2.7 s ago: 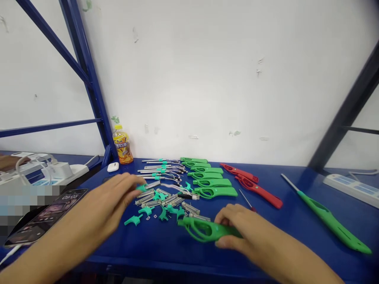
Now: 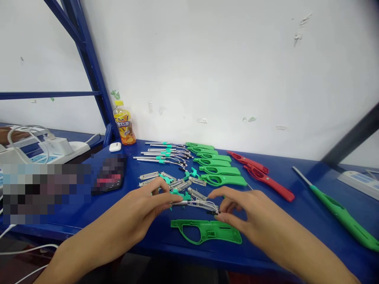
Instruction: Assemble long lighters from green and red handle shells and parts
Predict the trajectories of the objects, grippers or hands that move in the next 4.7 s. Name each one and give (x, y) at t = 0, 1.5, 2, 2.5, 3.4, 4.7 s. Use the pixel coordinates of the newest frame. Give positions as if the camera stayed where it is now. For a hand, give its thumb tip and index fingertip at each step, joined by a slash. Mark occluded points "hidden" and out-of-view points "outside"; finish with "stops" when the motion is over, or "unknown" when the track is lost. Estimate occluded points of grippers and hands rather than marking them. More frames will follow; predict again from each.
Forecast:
metal nozzle tube with teal collar and wires: (182, 203) (176, 220) stops
right hand: (218, 214)/(204, 199) (213, 231)/(211, 236) (214, 231)/(212, 237) (215, 231)/(212, 237) (216, 228)/(212, 228) (216, 228)/(210, 229)

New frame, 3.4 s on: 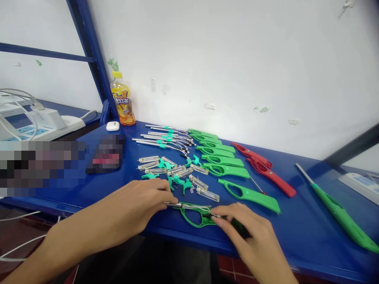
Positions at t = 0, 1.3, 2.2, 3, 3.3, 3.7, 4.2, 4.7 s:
left hand: (161, 201)/(179, 210) (159, 203)/(186, 209) (169, 203)/(185, 210) (170, 201)/(186, 212) (172, 204)/(186, 213) (169, 205)/(188, 215) (167, 179)/(174, 179) (165, 177)/(164, 182)

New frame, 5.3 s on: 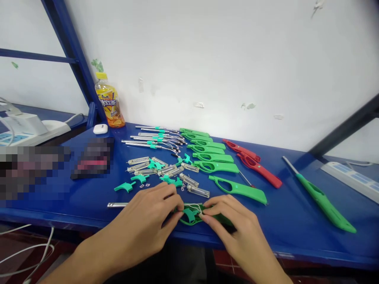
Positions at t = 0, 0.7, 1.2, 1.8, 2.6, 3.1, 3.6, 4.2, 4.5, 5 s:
metal nozzle tube with teal collar and wires: (186, 204) (186, 205) (186, 204) (121, 203) (122, 201) (125, 198) stops
teal plastic trigger: (190, 214) (190, 215) (191, 215) (193, 212) (195, 209) stops
left hand: (178, 208)/(179, 216) (179, 210)/(180, 218) (179, 212)/(182, 219) (180, 206)/(184, 214) (180, 201)/(189, 205) (177, 199)/(188, 205) (176, 198)/(189, 204) (173, 197)/(191, 203) (175, 197)/(190, 202) (191, 213)/(190, 207)
right hand: (204, 214)/(204, 220) (203, 215)/(203, 218) (204, 216)/(202, 221) (206, 213)/(202, 218) (209, 210)/(205, 214) (210, 210)/(206, 214) (211, 210)/(206, 214) (213, 209)/(207, 214) (211, 210)/(206, 214) (208, 216)/(205, 221)

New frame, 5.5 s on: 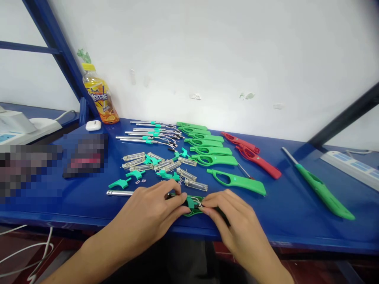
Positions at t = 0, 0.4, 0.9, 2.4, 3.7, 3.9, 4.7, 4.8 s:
metal nozzle tube with teal collar and wires: (120, 193) (121, 193) (153, 192) (154, 193) (165, 198) (169, 198) stops
left hand: (189, 204)/(188, 201) (186, 206)/(188, 202) (183, 206)/(189, 199) (180, 209)/(192, 200) (161, 193)/(169, 193) (163, 195)/(170, 201) (164, 197)/(172, 205) (163, 197)/(172, 204)
right hand: (205, 207)/(203, 211) (206, 205)/(203, 212) (206, 205)/(201, 210) (205, 211)/(208, 221) (201, 189)/(197, 181) (196, 217)/(184, 194) (195, 219)/(172, 200) (197, 219)/(173, 200)

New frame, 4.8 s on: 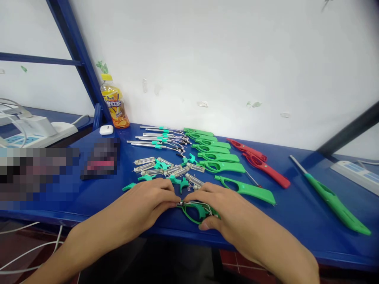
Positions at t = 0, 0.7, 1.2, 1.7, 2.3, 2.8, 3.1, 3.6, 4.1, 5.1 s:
clear plastic fuel tank: (205, 191) (205, 191) (205, 191) (205, 191) (205, 191) (200, 190) (199, 192) (210, 186) (209, 187) (188, 188)
left hand: (173, 202)/(181, 210) (174, 202)/(181, 209) (173, 201)/(182, 209) (174, 202)/(182, 208) (176, 200)/(182, 203) (176, 191)/(186, 188) (177, 193)/(185, 190) (186, 195)/(192, 188) (179, 188)/(184, 185) (176, 175)/(178, 173)
right hand: (206, 226)/(183, 205) (203, 220)/(185, 206) (202, 221)/(184, 204) (202, 219)/(185, 205) (225, 199)/(215, 185) (205, 192)/(202, 189) (206, 191)/(205, 194) (216, 186)/(215, 191) (215, 185)/(213, 191) (194, 193)/(187, 195)

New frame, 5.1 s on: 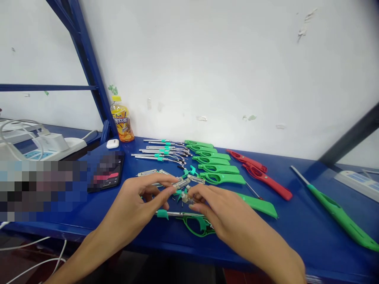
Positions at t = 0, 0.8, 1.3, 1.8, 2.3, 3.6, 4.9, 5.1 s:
metal nozzle tube with teal collar and wires: (174, 215) (174, 215) (174, 215) (174, 215) hidden hidden (185, 215) (185, 215)
clear plastic fuel tank: (189, 200) (188, 198) (191, 204) (190, 218) (201, 230) (198, 215) (209, 202) (209, 201)
tiny metal valve clip: (175, 187) (179, 191) (177, 196) (175, 204) (182, 221) (188, 209) (205, 201) (205, 200)
left hand: (178, 187)/(180, 185) (175, 189)/(180, 195) (171, 189)/(170, 201) (162, 202)/(142, 225) (171, 213)/(155, 239) (187, 209)/(192, 205) (177, 214)/(184, 223) (176, 212)/(184, 222)
right hand: (195, 204)/(188, 206) (188, 204)/(184, 205) (187, 207)/(186, 211) (189, 225)/(189, 228) (201, 237)/(194, 241) (192, 228)/(190, 229) (215, 211)/(211, 215) (214, 211)/(212, 215)

